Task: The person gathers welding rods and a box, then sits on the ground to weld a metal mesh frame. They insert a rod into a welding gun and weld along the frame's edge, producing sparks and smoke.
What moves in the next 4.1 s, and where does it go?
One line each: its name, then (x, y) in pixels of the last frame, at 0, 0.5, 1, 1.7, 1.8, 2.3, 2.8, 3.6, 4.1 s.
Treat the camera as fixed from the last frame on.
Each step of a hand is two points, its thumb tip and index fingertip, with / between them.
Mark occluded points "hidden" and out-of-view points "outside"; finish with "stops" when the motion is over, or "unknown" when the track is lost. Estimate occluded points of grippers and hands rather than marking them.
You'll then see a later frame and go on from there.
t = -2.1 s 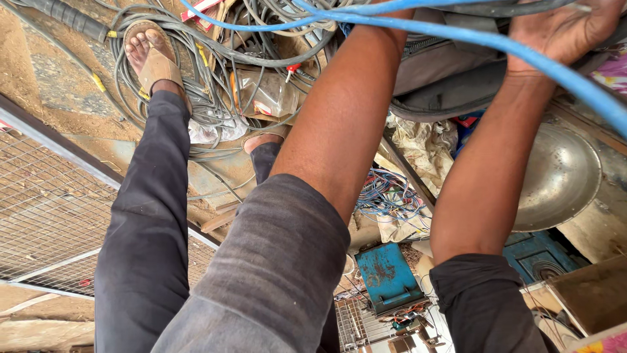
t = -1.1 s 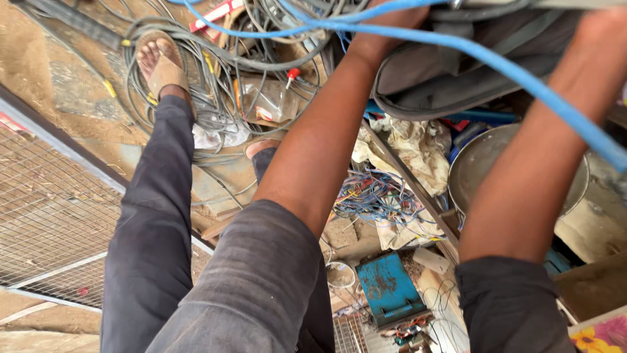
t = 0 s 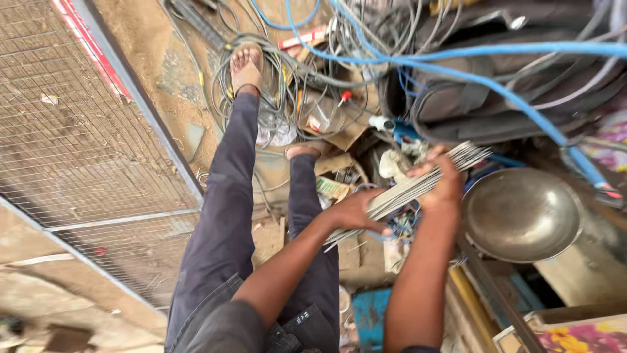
bundle of grey welding rods: (407, 194) (316, 206) (200, 217) (101, 240) (106, 239) (79, 263) (107, 343) (50, 314) outside
left hand: (388, 233)/(393, 199) (304, 252)/(305, 219) (217, 258)/(213, 225) (132, 278)/(128, 241) (134, 276)/(132, 245) (118, 304)/(116, 272) outside/(116, 352) outside/(75, 324) outside
right hand: (437, 156)/(441, 154) (334, 201)/(345, 137) (178, 136)/(191, 157) (17, 170)/(71, 198) (30, 172)/(80, 196) outside (15, 259)/(44, 279) outside outside

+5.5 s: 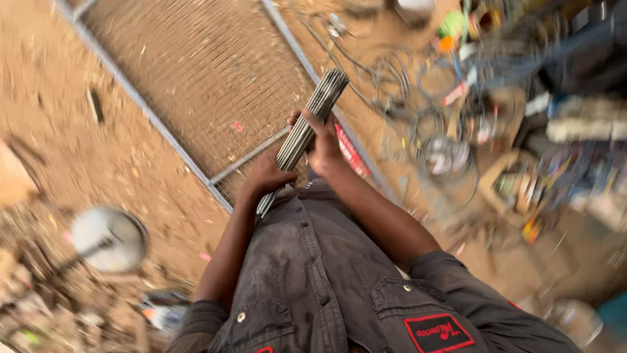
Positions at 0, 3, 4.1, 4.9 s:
bundle of grey welding rods: (299, 139) (355, 224) (360, 221) (364, 226)
right hand: (305, 115)/(305, 110) (350, 217)/(353, 219) (354, 215)/(357, 216) (358, 219)/(361, 220)

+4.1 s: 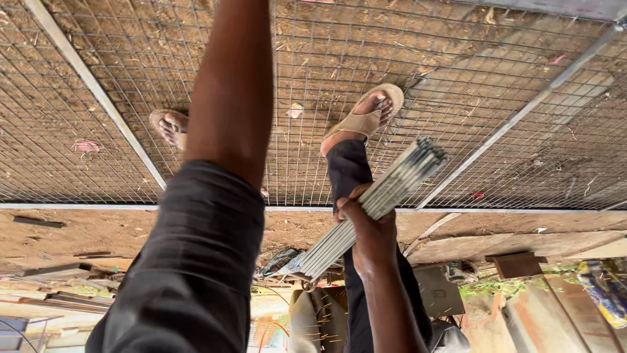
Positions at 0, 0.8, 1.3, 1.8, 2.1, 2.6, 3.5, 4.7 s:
bundle of grey welding rods: (367, 209) (384, 210) (385, 217) (391, 201) (366, 216) outside outside hidden
red welding rod box: hidden hidden hidden (350, 99) (276, 289) outside outside hidden
right hand: (343, 204)/(354, 199) (358, 209)/(369, 202) (361, 205)/(375, 199) (361, 191)/(377, 171) (340, 197)/(338, 179) outside/(319, 341) unknown

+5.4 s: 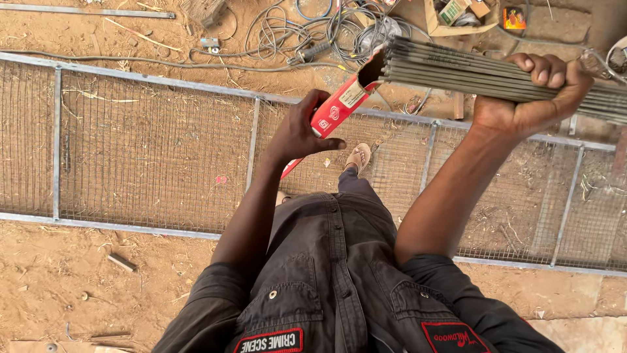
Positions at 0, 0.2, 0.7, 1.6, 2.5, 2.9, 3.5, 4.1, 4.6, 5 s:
bundle of grey welding rods: (509, 80) (508, 53) outside (276, 28) (131, 62) outside (91, 92) hidden hidden hidden
red welding rod box: (331, 115) (328, 99) (329, 61) (254, 136) (156, 139) (59, 49) (121, 71) (138, 89) stops
single welding rod: hidden hidden hidden hidden hidden (75, 12) (135, 65) (79, 52) outside outside
left hand: (346, 147)/(331, 103) (342, 126)/(322, 83) (345, 77)/(325, 38) (276, 156)/(254, 105) (160, 134)/(146, 110) (77, 48)/(60, 35) (121, 68)/(122, 74) (121, 92)/(124, 93) outside outside
right hand: (578, 64)/(564, 86) (583, 13)/(573, 35) outside (251, 13)/(256, 18) (143, 52)/(139, 63) outside (132, 43)/(140, 57) (75, 34)/(87, 46) outside outside

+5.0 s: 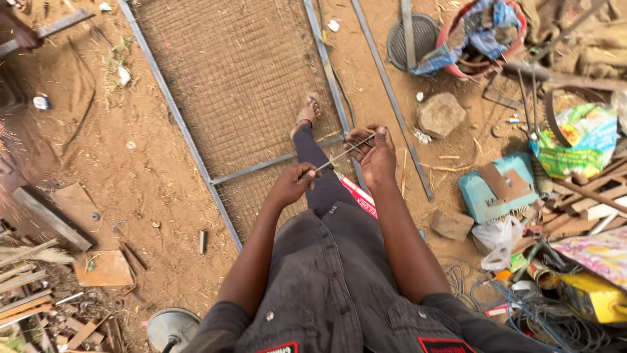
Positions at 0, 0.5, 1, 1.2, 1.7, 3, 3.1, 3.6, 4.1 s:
single welding rod: (338, 157) (235, 17) outside outside outside outside outside outside outside
left hand: (316, 174)/(319, 179) (246, 13)/(245, 13) outside outside outside outside outside outside outside
right hand: (381, 127)/(369, 127) outside outside outside outside outside outside outside outside

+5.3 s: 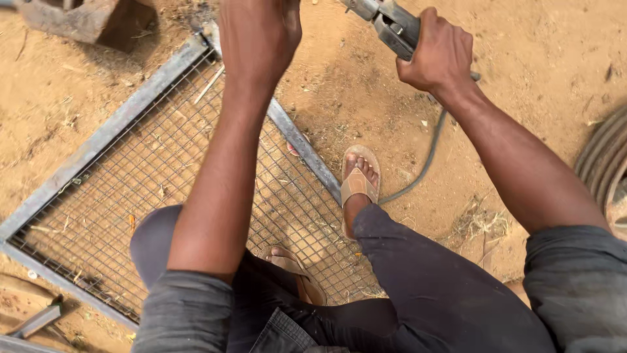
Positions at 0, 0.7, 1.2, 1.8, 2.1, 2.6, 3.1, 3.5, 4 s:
single welding rod: hidden (14, 317) outside (17, 317) (34, 286) (54, 241) (120, 174) (265, 111) (227, 113)
welding electrode holder: (397, 27) (138, 49) (151, 44) outside outside outside (400, 12) (374, 119) (352, 121)
right hand: (405, 57)/(427, 24) (158, 46)/(155, 52) (171, 44)/(156, 54) (244, 1)/outside (346, 2)/outside outside (416, 29)/(422, 13) (406, 127)/(390, 109) (368, 135)/(374, 114)

